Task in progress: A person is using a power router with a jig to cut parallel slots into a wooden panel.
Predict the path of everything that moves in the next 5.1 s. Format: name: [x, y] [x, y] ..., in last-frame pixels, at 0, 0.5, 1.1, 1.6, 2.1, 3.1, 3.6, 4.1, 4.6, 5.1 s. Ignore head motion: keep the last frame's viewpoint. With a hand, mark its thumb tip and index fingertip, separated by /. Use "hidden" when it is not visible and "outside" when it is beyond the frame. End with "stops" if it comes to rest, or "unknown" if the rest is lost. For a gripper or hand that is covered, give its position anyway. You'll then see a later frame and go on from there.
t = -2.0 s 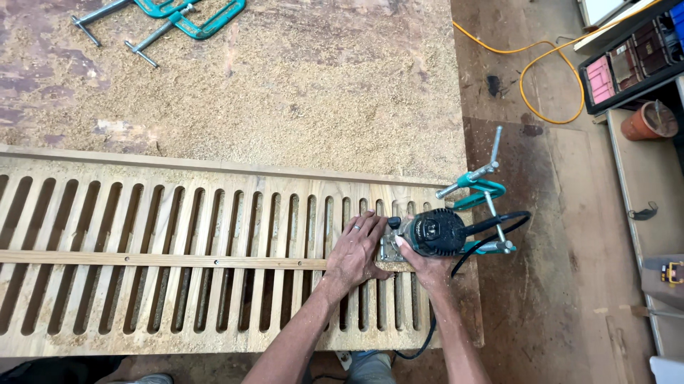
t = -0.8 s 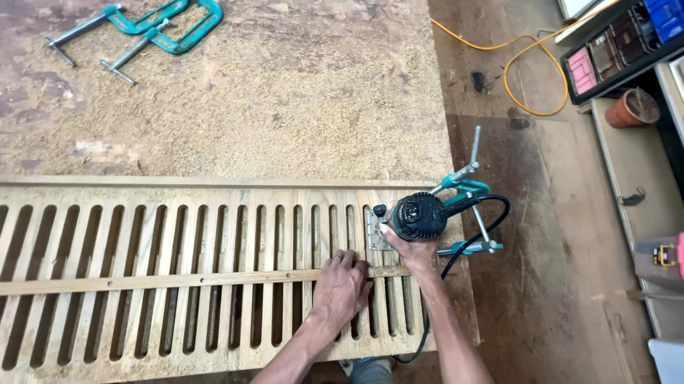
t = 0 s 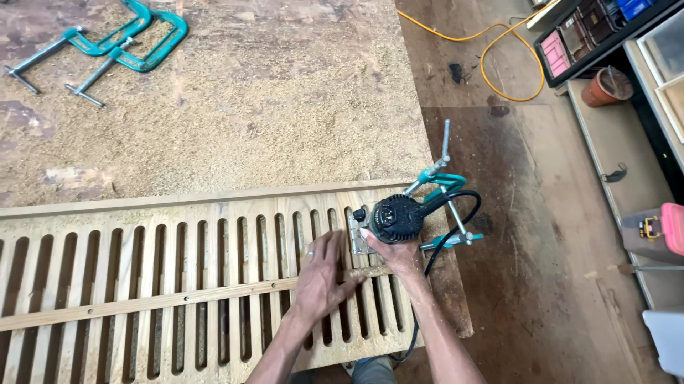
black and teal trim router: [390, 221] [395, 235] [395, 239] [393, 240] [389, 220] [393, 221] [388, 220] [385, 223] [385, 228] [386, 213]
left hand: [369, 277]/[338, 229] [370, 286]/[354, 226] [370, 285]/[354, 228] [368, 284]/[350, 228] [374, 284]/[350, 223] [377, 285]/[351, 228] [344, 254]/[343, 223] [348, 207]/[378, 200] [291, 230]/[304, 211] [357, 245]/[348, 216]
right hand: [365, 231]/[378, 218] [367, 242]/[376, 229] [361, 242]/[373, 236] [366, 243]/[377, 236] [371, 217]/[365, 220] [367, 230]/[376, 214] [363, 230]/[375, 211] [361, 226]/[357, 230] [359, 230]/[362, 233] [363, 223]/[372, 207]

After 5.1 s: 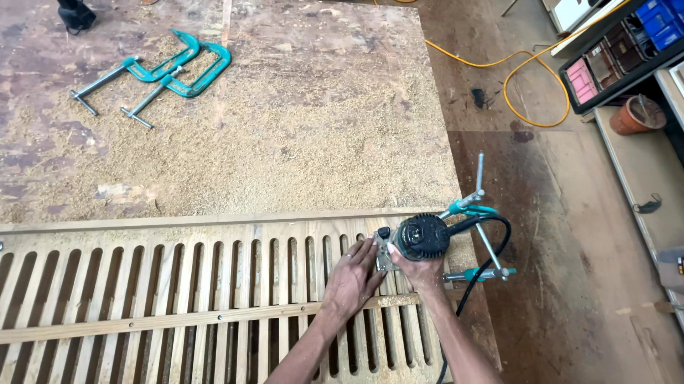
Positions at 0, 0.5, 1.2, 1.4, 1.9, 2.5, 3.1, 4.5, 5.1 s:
black and teal trim router: [416, 240] [411, 218] [412, 229] [414, 238] [416, 250] [416, 254] [416, 257] [422, 264] [417, 260]
left hand: [386, 271]/[377, 241] [390, 253]/[382, 227] [395, 264]/[382, 241] [390, 268]/[384, 249] [403, 301]/[381, 255] [401, 311]/[384, 261] [395, 306]/[383, 264] [470, 201]/[473, 197] [374, 260]/[383, 248]
right hand: [392, 248]/[401, 233] [387, 225]/[397, 221] [389, 241]/[404, 222] [396, 248]/[394, 243] [394, 260]/[401, 249] [397, 260]/[401, 256] [392, 264]/[410, 252] [420, 277]/[434, 267] [403, 236]/[423, 228]

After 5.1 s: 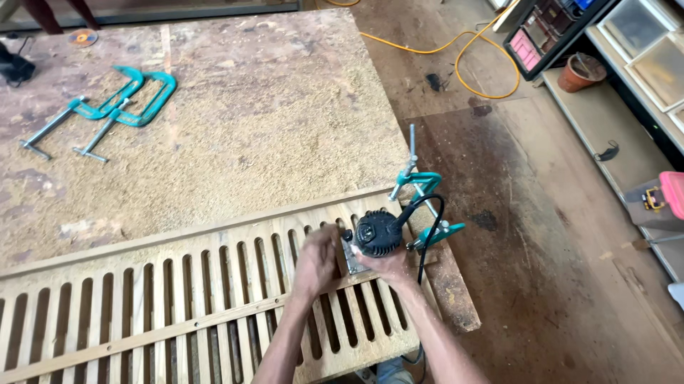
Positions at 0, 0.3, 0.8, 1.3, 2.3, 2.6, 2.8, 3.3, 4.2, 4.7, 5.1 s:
black and teal trim router: [374, 236] [373, 227] [370, 212] [359, 192] [365, 171] [374, 189] [375, 189] [374, 193] [374, 183] stops
left hand: [335, 244]/[342, 232] [362, 274]/[349, 239] [361, 269]/[349, 240] [358, 255]/[346, 235] [342, 225]/[349, 218] [363, 236]/[358, 226] [372, 250]/[358, 227] [372, 255]/[358, 225] [370, 248]/[356, 221] [369, 246]/[363, 227] [372, 248]/[365, 233]
right hand: [356, 216]/[374, 205] [344, 212]/[364, 203] [341, 225]/[371, 209] [339, 204]/[358, 193] [344, 180]/[360, 169] [355, 199]/[371, 187] [356, 200]/[373, 187] [356, 205]/[372, 189] [358, 187]/[366, 184] stops

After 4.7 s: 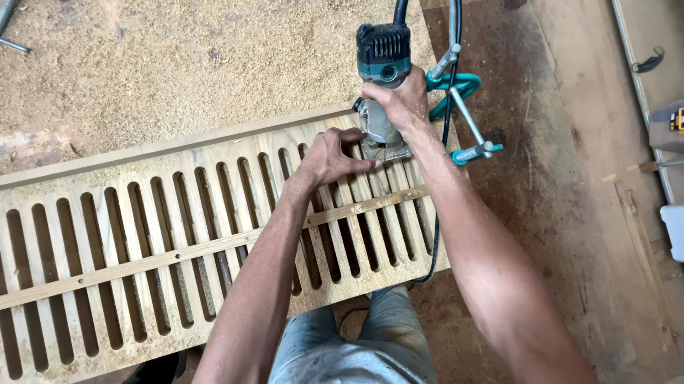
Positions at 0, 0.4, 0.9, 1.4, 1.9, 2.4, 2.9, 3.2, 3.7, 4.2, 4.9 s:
black and teal trim router: [383, 80] [388, 83] [394, 86] [401, 101] [407, 119] [409, 133] [407, 135] [410, 134] [408, 141] [411, 138] [411, 130]
left hand: [377, 164]/[369, 140] [381, 167]/[372, 148] [381, 170]/[367, 136] [378, 180]/[365, 144] [377, 184]/[367, 140] [376, 185]/[367, 143] [378, 181]/[367, 142] [380, 180]/[368, 141] [379, 181]/[367, 143] [380, 180]/[367, 145] [381, 173]/[366, 143]
right hand: [364, 88]/[378, 87] [368, 91]/[381, 88] [373, 96]/[386, 86] [374, 115]/[398, 92] [365, 137]/[399, 106] [374, 149]/[386, 126] [363, 150]/[402, 120] [366, 144]/[406, 120] [365, 145]/[405, 122] [368, 147]/[399, 121] [371, 137]/[407, 113]

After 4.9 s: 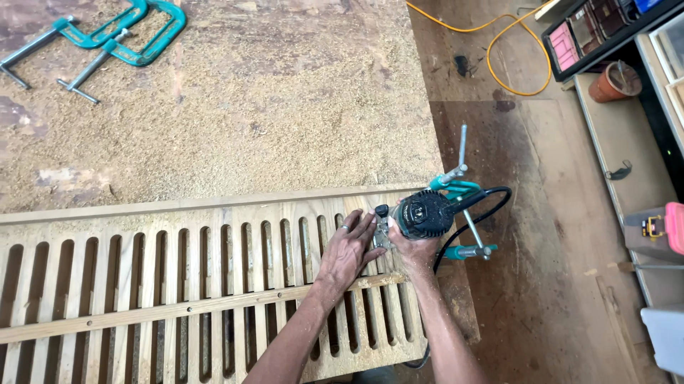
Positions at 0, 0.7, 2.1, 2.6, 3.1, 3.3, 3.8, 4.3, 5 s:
black and teal trim router: [418, 217] [416, 209] [419, 202] [423, 200] [410, 215] [419, 200] [420, 202] [420, 209] [416, 205]
left hand: [389, 252]/[377, 223] [386, 242]/[375, 218] [388, 237]/[379, 210] [348, 214]/[367, 202] [378, 224]/[375, 194] [391, 254]/[377, 218] [398, 296]/[378, 217] [397, 290]/[379, 224] [396, 309]/[399, 263]
right hand: [381, 216]/[415, 201] [381, 213]/[398, 196] [386, 209]/[420, 188] [397, 209]/[415, 201] [392, 204]/[428, 186] [396, 218]/[415, 203] [390, 217]/[413, 203] [392, 225]/[415, 212] [396, 223]/[418, 210]

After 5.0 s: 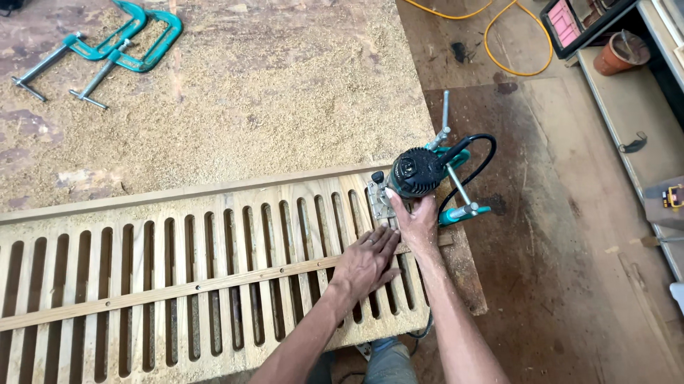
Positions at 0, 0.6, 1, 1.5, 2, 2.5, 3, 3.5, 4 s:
black and teal trim router: [409, 178] [408, 178] [409, 179] [410, 188] [414, 193] [414, 195] [412, 187] [412, 189] [416, 197]
left hand: [397, 279]/[397, 236] [391, 261]/[381, 235] [377, 258]/[370, 214] [402, 263]/[375, 191] [399, 260]/[376, 193] [400, 263]/[365, 202] [404, 278]/[398, 243] [397, 263]/[369, 189] [397, 261]/[373, 194]
right hand: [392, 197]/[413, 183] [390, 195]/[407, 181] [387, 195]/[408, 180] [391, 209]/[410, 194] [388, 209]/[408, 190] [389, 211]/[410, 194] [387, 203]/[407, 187] [391, 207]/[409, 191] [390, 212]/[410, 196]

